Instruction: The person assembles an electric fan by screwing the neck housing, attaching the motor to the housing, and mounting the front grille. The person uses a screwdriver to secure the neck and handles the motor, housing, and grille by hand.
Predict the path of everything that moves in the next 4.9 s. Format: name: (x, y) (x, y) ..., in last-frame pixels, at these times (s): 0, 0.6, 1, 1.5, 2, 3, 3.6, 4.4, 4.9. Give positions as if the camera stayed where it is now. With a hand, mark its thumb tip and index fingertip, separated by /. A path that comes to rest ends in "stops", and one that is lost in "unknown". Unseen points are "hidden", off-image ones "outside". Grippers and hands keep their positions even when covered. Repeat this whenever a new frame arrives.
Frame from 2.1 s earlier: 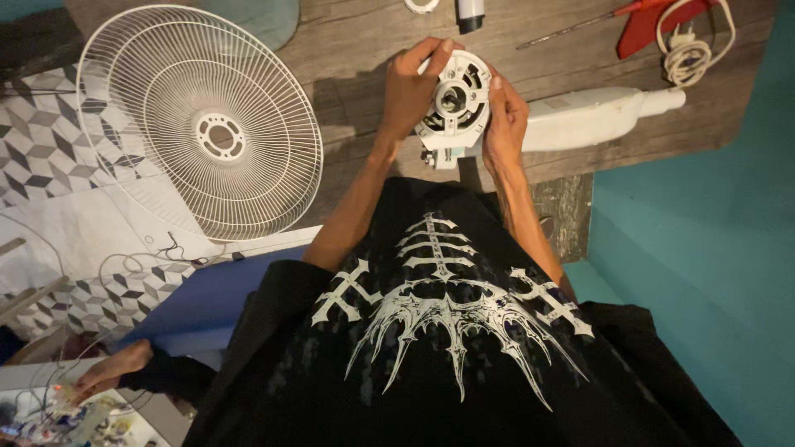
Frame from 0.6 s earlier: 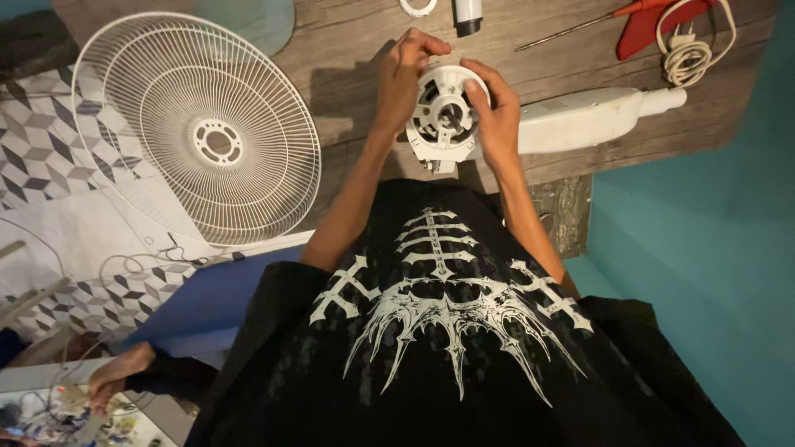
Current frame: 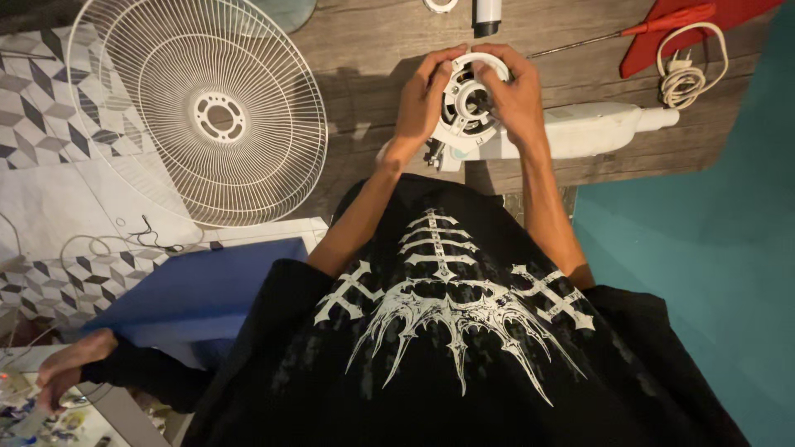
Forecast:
white fan motor housing with neck and cord: (472, 102) (473, 104) (475, 106) (480, 97) (477, 99) (467, 82) (461, 86) (425, 113) (414, 109)
left hand: (447, 66)/(461, 55) (446, 68)/(455, 65) (436, 62)/(464, 58) (450, 101)/(453, 62) (445, 107)/(455, 62) (429, 98)/(434, 54) (440, 82)/(432, 53) (392, 90)/(402, 80) (384, 104)/(371, 95)
right hand: (475, 65)/(473, 54) (460, 74)/(468, 59) (470, 75)/(475, 60) (468, 86)/(481, 43) (460, 101)/(464, 54) (509, 66)/(505, 45) (505, 58)/(486, 39) (449, 141)/(457, 73) (440, 122)/(466, 67)

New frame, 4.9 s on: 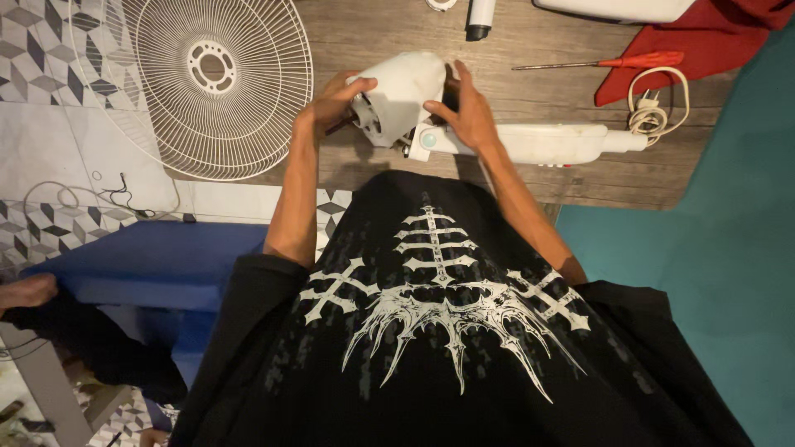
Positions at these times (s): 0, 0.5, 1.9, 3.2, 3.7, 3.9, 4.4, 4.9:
white fan motor housing with neck and cord: (400, 96) (378, 58) (386, 66) (406, 73) (401, 70) (402, 64) (389, 55) (377, 67)
left hand: (372, 83)/(360, 76) (339, 65)/(352, 58) (372, 56)/(378, 71) (377, 54)/(387, 93) (398, 76)/(398, 56) (409, 81)/(402, 58) (391, 59)/(393, 47) (383, 97)/(382, 52)
right hand: (424, 111)/(455, 64) (462, 144)/(460, 101) (496, 123)/(497, 79) (414, 128)/(425, 23) (410, 128)/(423, 18) (406, 121)/(423, 12) (392, 112)/(416, 6) (384, 122)/(413, 11)

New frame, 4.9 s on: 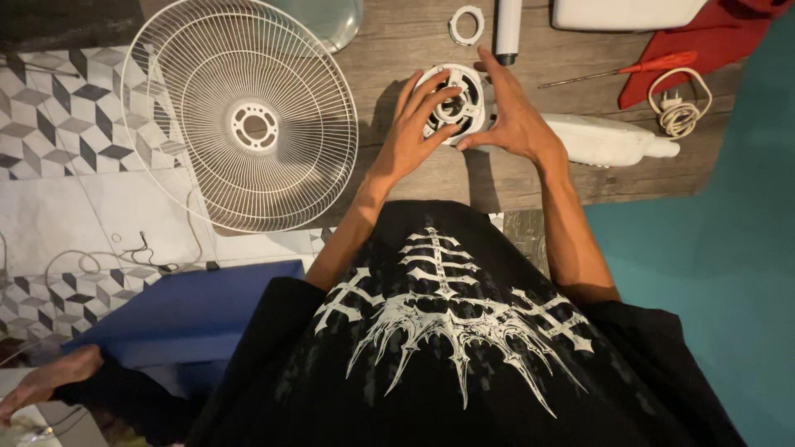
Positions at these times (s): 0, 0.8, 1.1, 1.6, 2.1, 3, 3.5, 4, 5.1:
white fan motor housing with neck and cord: (451, 104) (467, 75) (467, 68) (472, 56) (454, 48) (429, 65) stops
round white wire fan grille: (255, 127) (255, 127) (276, 95) (298, 77) outside (426, 62) (420, 65) (414, 64) (428, 52)
left hand: (457, 131)/(458, 91) (367, 136)/(381, 136) (356, 132)/(360, 122) (357, 168)/(358, 161) (331, 131)/(342, 124) (321, 141)/(330, 135) (332, 151)/(325, 147) (425, 63)/(426, 53) (416, 82)/(419, 65)
right hand: (459, 154)/(483, 50) (459, 124)/(496, 37) (461, 118)/(491, 30) (469, 103)/(496, 15) (461, 103)/(485, 26) (454, 143)/(469, 93) (458, 129)/(466, 87) (463, 121)/(465, 88) outside

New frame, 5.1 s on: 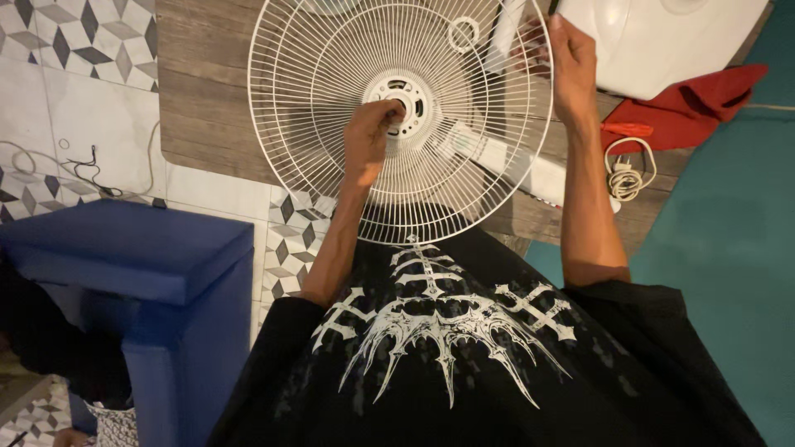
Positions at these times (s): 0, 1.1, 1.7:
white fan motor housing with neck and cord: (400, 108) (334, 108) (317, 94)
round white wire fan grille: (399, 107) (331, 106) (311, 93)
left hand: (390, 120)/(396, 106) (339, 114)/(341, 109) (311, 98)/(313, 91)
right hand: (553, 18)/(526, 23) (416, 91)/(425, 66) (484, 36)/(482, 16)

